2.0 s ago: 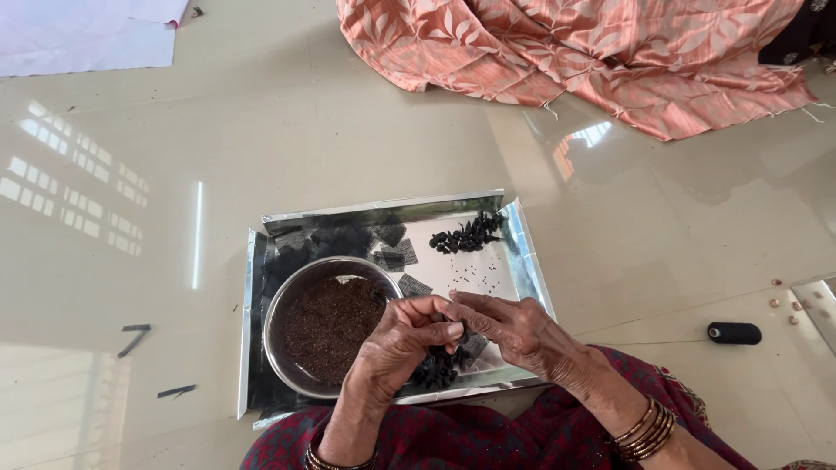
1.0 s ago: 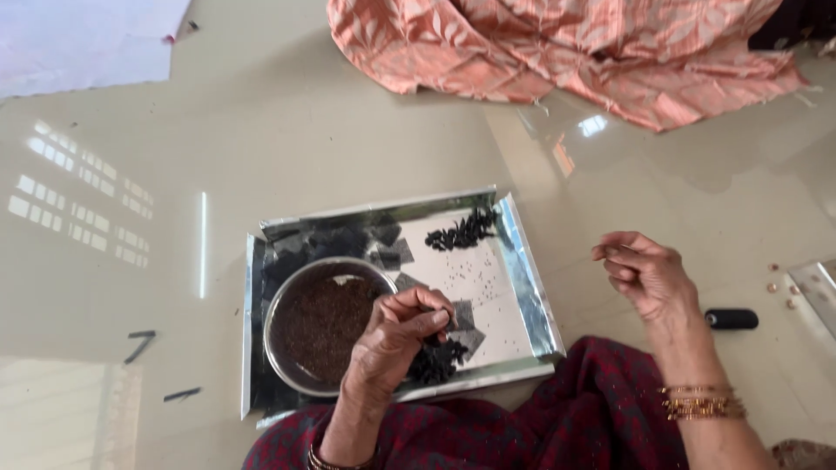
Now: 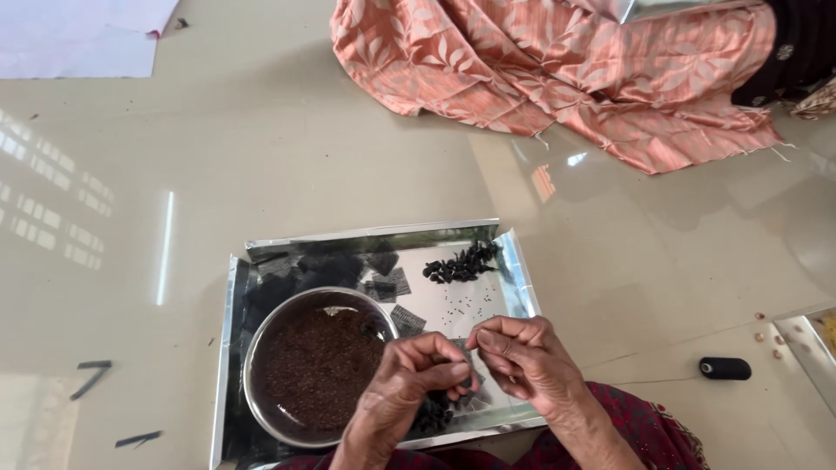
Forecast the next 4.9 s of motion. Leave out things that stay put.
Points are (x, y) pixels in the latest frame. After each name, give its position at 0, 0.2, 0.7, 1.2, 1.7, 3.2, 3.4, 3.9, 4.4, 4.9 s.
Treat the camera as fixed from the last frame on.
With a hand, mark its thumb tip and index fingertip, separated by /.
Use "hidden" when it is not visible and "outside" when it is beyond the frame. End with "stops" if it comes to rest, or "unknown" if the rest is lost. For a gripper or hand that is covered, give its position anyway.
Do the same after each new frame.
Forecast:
small black fabric bud: hidden hidden hidden hidden hidden hidden hidden (479, 341) (463, 351) (463, 363)
left hand: (465, 364)/(464, 368) (470, 365)/(467, 368) (474, 374)/(478, 372) (466, 371)/(471, 371) (473, 377)/(471, 375) (450, 358)/(448, 362) (446, 357)/(445, 360) (455, 360)/(455, 353) (457, 356)/(455, 349) (452, 355)/(448, 358)
right hand: (489, 334)/(475, 346) (488, 332)/(477, 344) (549, 293)/(540, 280) (435, 283)/(434, 281) (428, 289)/(430, 291) (503, 382)/(490, 382) (568, 364)/(547, 351) (501, 344)/(489, 332) (484, 351)/(476, 344) (470, 372)/(474, 355)

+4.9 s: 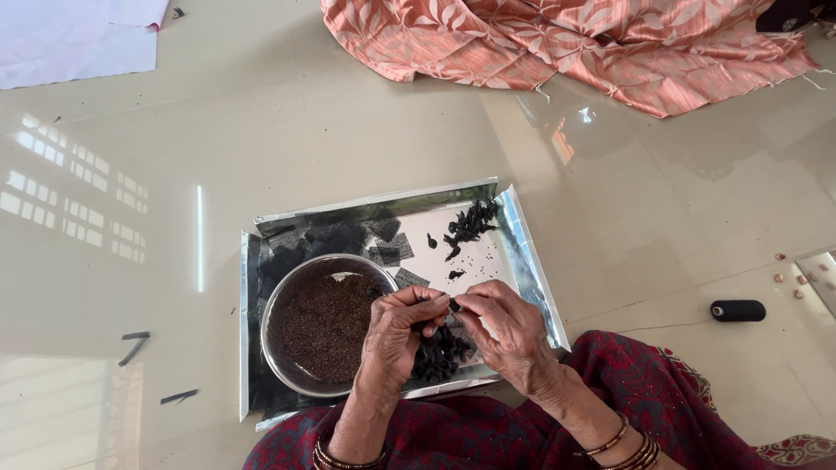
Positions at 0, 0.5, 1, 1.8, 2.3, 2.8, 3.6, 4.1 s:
left hand: (444, 300)/(441, 303) (447, 301)/(444, 305) (442, 302)/(439, 307) (450, 303)/(451, 306) (445, 306)/(442, 312) (436, 299)/(432, 302) (456, 313)/(454, 308) (458, 314)/(456, 316)
right hand: (460, 313)/(461, 296) (467, 304)/(462, 300) (462, 313)/(458, 296) (469, 303)/(462, 309) (468, 299)/(458, 292) (479, 305)/(471, 318) (461, 339)/(460, 345) (491, 291)/(490, 301)

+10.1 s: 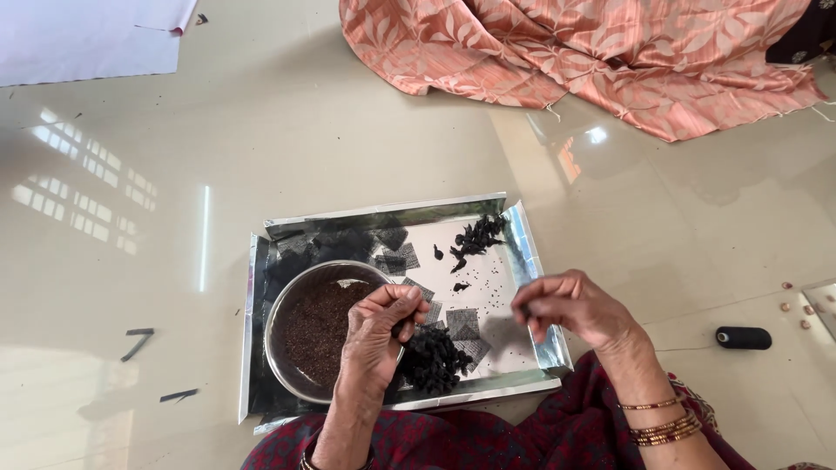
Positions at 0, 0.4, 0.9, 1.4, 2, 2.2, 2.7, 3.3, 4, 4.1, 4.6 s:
small black fabric bud: (460, 287) (460, 287) (460, 287) (460, 287) (460, 287) (461, 289) (466, 292) (451, 308) (449, 311) (447, 313) hidden
left hand: (413, 292)/(414, 296) (424, 298)/(424, 299) (397, 284)/(396, 288) (426, 303)/(421, 303) (448, 323)/(442, 320) (447, 321)/(440, 318) (454, 315)/(447, 305) (444, 301)/(443, 304) stops
right hand: (531, 305)/(518, 306) (517, 261)/(511, 261) (477, 280)/(473, 278) (581, 274)/(574, 279) (497, 284)/(480, 277) (469, 293)/(464, 293) (482, 295)/(476, 286) (469, 308)/(460, 304) (456, 322)/(454, 306) (455, 318)/(455, 309) (462, 323)/(456, 303)

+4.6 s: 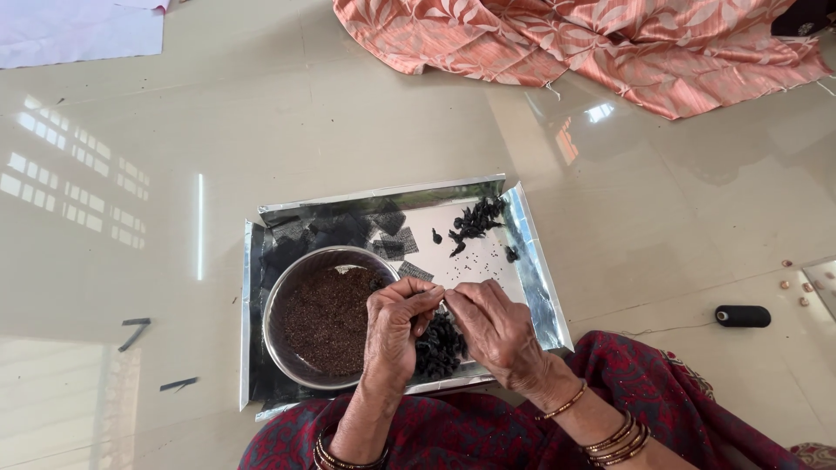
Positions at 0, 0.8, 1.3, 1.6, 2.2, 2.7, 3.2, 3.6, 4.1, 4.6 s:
left hand: (437, 289)/(436, 295) (448, 292)/(445, 292) (446, 296)/(441, 301) (427, 284)/(428, 288) (470, 319)/(469, 311) (444, 304)/(441, 307) (453, 309)/(449, 311) (452, 315)/(438, 313) (452, 322)/(450, 316) (430, 294)/(429, 292)
right hand: (458, 309)/(452, 289) (454, 302)/(449, 297) (474, 302)/(471, 316) (486, 290)/(477, 298) (482, 308)/(490, 310) (502, 301)/(502, 302) (490, 285)/(472, 251) (493, 319)/(445, 293) (497, 321)/(450, 303) (513, 292)/(499, 287)

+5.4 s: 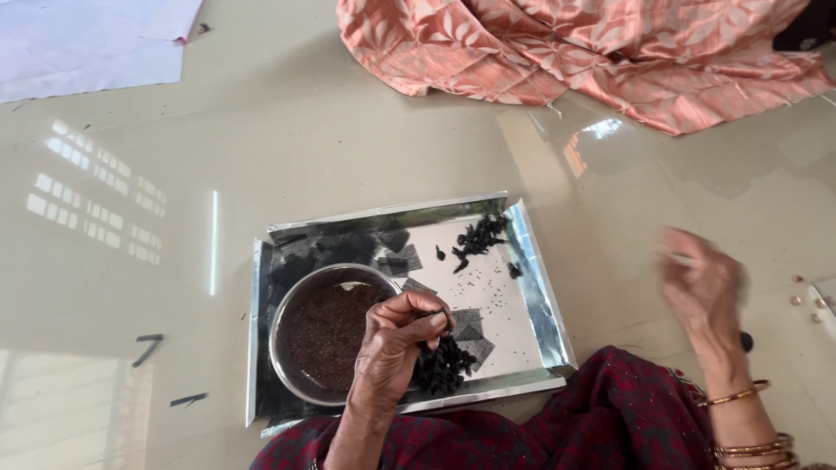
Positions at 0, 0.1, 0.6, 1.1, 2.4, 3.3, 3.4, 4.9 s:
black fabric bud garland: (443, 366) (441, 370) (460, 362) (441, 365) (448, 367) (450, 361) (448, 363) (453, 369)
left hand: (440, 318)/(439, 315) (443, 323)/(442, 319) (452, 314)/(452, 311) (440, 310)/(436, 305) (465, 330)/(464, 325) (447, 317)/(447, 317) (451, 317)/(451, 318) (478, 320)/(477, 318)
right hand: (665, 269)/(666, 242) (549, 280)/(533, 262) (499, 279)/(478, 293) (532, 291)/(518, 297) (503, 326)/(454, 308) (687, 257)/(682, 232) (693, 272)/(681, 240) (728, 263)/(735, 266)

